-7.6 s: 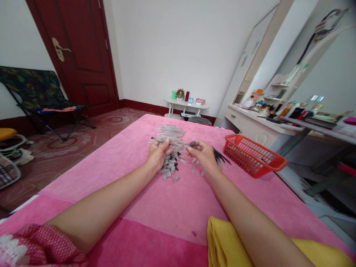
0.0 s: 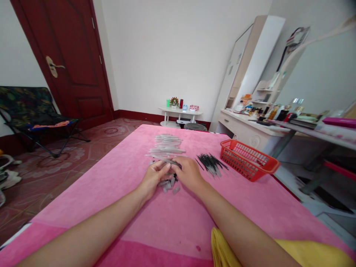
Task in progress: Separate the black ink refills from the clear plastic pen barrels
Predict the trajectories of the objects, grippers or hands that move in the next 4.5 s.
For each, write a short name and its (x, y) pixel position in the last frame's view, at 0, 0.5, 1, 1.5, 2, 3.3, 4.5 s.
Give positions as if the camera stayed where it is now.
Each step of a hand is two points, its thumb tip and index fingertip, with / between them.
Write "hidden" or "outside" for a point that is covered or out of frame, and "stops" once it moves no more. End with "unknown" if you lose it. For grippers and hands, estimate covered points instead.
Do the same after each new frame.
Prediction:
clear plastic pen barrel: (166, 162) (158, 160) (156, 156) (155, 157) (157, 156) (156, 158) (162, 162)
black ink refill: hidden (205, 162) (180, 159) (179, 162) (160, 156) hidden hidden
left hand: (172, 166)/(173, 160) (160, 160)/(160, 160) (156, 158)/(156, 159) (157, 158)/(155, 159) (157, 159)/(158, 159) (157, 159)/(158, 159) (164, 163)/(162, 162)
right hand: (172, 166)/(168, 165) (202, 168)/(205, 166) (189, 161)/(187, 163) (189, 164)/(187, 165) (187, 147)/(188, 143) (178, 172)/(174, 170) (177, 164)/(176, 165)

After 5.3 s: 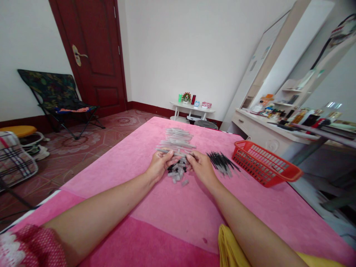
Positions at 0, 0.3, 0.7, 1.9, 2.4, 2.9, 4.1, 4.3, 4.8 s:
clear plastic pen barrel: (174, 153) (173, 153) (175, 153) (173, 153) (174, 153) (166, 150) (194, 148) (192, 150) (190, 155)
small clear pen tip cap: (187, 156) (186, 156) (189, 155) (187, 154) (187, 155) (179, 149) hidden hidden hidden
left hand: (175, 152)/(174, 153) (175, 151)/(173, 153) (177, 153)/(174, 153) (175, 152)/(173, 153) (176, 153)/(174, 154) (169, 148)/(168, 150) (180, 157)/(180, 165) (181, 158)/(183, 164) (182, 163)/(185, 158)
right hand: (188, 156)/(188, 162) (188, 158)/(187, 161) (190, 154)/(188, 165) (188, 155)/(188, 165) (187, 155)/(188, 165) (183, 166)/(184, 168) (202, 150)/(198, 148) (198, 153)/(194, 150) (196, 155)/(192, 154)

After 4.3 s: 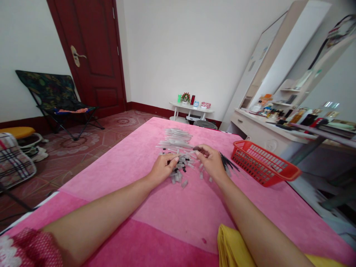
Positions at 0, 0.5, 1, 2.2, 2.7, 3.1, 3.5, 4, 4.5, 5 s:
clear plastic pen barrel: (191, 151) (189, 155) (185, 158) (260, 153) (260, 158) (258, 155) hidden hidden hidden hidden
clear plastic pen barrel: hidden hidden hidden (195, 156) (195, 156) (195, 156) (195, 156) (192, 154) (178, 149) (176, 139)
left hand: (179, 159)/(182, 165) (181, 163)/(184, 159) (178, 163)/(182, 159) (176, 154)/(179, 151) (177, 156)/(180, 155) (178, 155)/(181, 155) (171, 149)/(174, 150) (167, 148)/(170, 147) (181, 150)/(183, 149) (174, 135)/(173, 136)
right hand: (197, 153)/(193, 150) (194, 155)/(191, 154) (193, 157)/(192, 161) (267, 153)/(265, 153) (260, 159)/(259, 158) (255, 161)/(255, 161) (228, 152)/(226, 153) (200, 158)/(199, 158) (186, 154)/(183, 154) (210, 160)/(212, 160)

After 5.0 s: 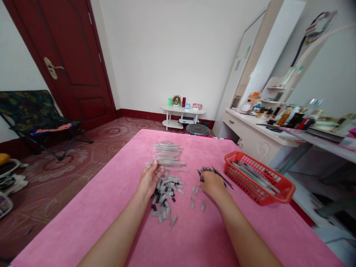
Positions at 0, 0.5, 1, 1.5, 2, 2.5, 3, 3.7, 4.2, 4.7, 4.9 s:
clear plastic pen barrel: (161, 164) (162, 164) (162, 164) (165, 167) (166, 168) (168, 170) (147, 160) (132, 157) (150, 163) (155, 164) (157, 165)
black ink refill: hidden hidden (200, 176) (185, 171) (184, 172) (170, 170) hidden hidden hidden hidden hidden
left hand: (158, 161)/(157, 162) (161, 163)/(161, 165) (162, 164)/(161, 166) (161, 164)/(161, 167) (166, 167)/(165, 167) (167, 169)/(165, 168) (147, 159)/(146, 160) (133, 156)/(132, 157) (152, 162)/(151, 161) (160, 165)/(159, 164) (161, 166)/(159, 164)
right hand: (201, 183)/(203, 181) (203, 182)/(205, 181) (208, 180)/(206, 180) (193, 174)/(188, 175) (192, 174)/(187, 175) (186, 171)/(186, 165) (161, 204)/(159, 180) (135, 204)/(136, 188) (156, 192)/(156, 184) (184, 185)/(182, 184) (184, 185)/(183, 186)

